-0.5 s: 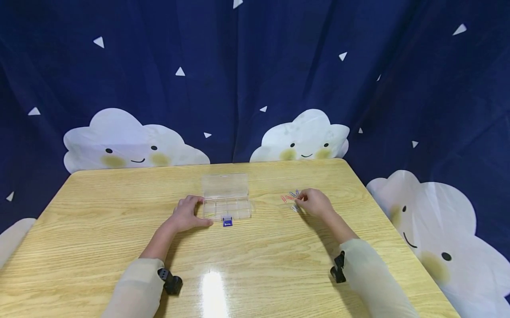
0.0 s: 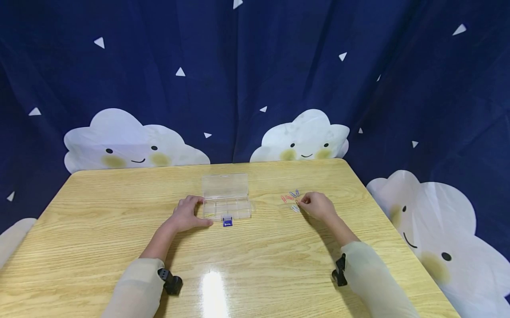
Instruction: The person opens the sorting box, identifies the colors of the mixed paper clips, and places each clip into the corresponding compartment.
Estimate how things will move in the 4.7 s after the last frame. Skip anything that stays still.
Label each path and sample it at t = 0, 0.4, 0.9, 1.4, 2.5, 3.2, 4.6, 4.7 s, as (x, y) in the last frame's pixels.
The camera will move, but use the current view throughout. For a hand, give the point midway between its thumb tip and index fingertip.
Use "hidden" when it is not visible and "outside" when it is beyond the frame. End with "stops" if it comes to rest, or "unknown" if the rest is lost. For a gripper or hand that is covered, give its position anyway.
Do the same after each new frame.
red paper clip: (297, 202) (296, 202) (295, 201) (297, 202) (283, 198) (269, 197) (233, 205) (230, 205)
right hand: (302, 204) (301, 204) (300, 205) (302, 202) (286, 199) (274, 200) (239, 206) (236, 207)

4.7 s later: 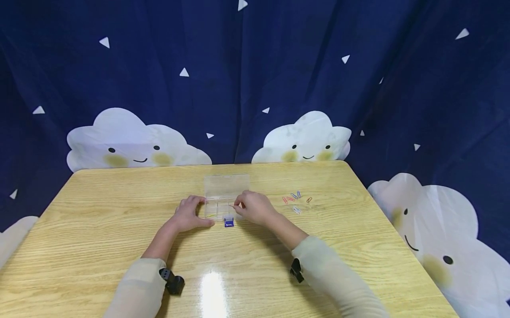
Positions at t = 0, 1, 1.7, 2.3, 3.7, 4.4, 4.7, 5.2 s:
red paper clip: (232, 206) (227, 211) stops
right hand: (238, 207) (233, 210) (254, 201) (277, 198) (310, 201) stops

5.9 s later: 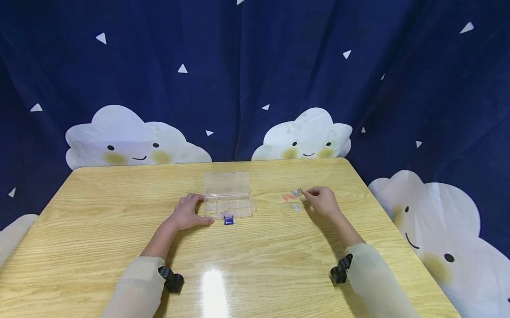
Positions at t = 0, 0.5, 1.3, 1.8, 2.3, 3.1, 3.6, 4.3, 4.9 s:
red paper clip: (302, 192) (288, 194) (260, 198) (242, 202) (229, 205) (222, 210) stops
right hand: (306, 194) (293, 197) (266, 201) (248, 204) (236, 207) (230, 209) (241, 203) (265, 200) (288, 200)

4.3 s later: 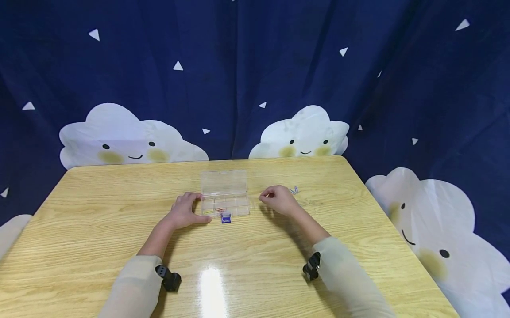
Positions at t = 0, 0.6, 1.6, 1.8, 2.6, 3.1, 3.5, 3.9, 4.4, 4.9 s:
white paper clip: hidden hidden (295, 205) (294, 205) (294, 204) (293, 204) (290, 203) (285, 202) (276, 201) (268, 200)
right hand: (262, 198) (285, 198) (297, 207) (298, 208) (299, 206) (296, 208) (294, 206) (289, 204) (281, 202) (272, 200)

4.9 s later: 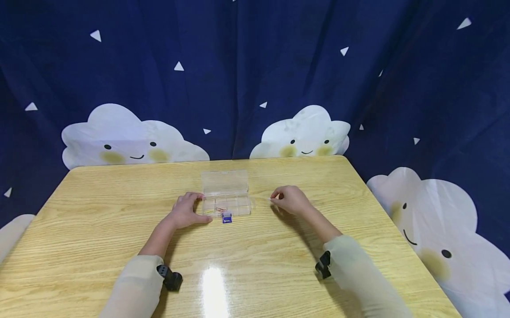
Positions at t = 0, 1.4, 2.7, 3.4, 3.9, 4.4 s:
white paper clip: (269, 200) (234, 205) (234, 210) stops
right hand: (273, 200) (240, 205) (251, 202) (274, 200) (290, 198) (299, 205)

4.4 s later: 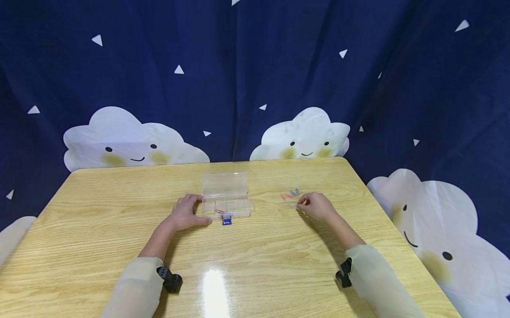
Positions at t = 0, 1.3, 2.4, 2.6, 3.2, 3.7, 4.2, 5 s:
white paper clip: (295, 206) (293, 206) (286, 201) (283, 200) (274, 200) (262, 199) (250, 202) (239, 206)
right hand: (299, 206) (299, 208) (290, 201) (288, 200) (279, 200) (268, 200) (256, 202) (244, 206)

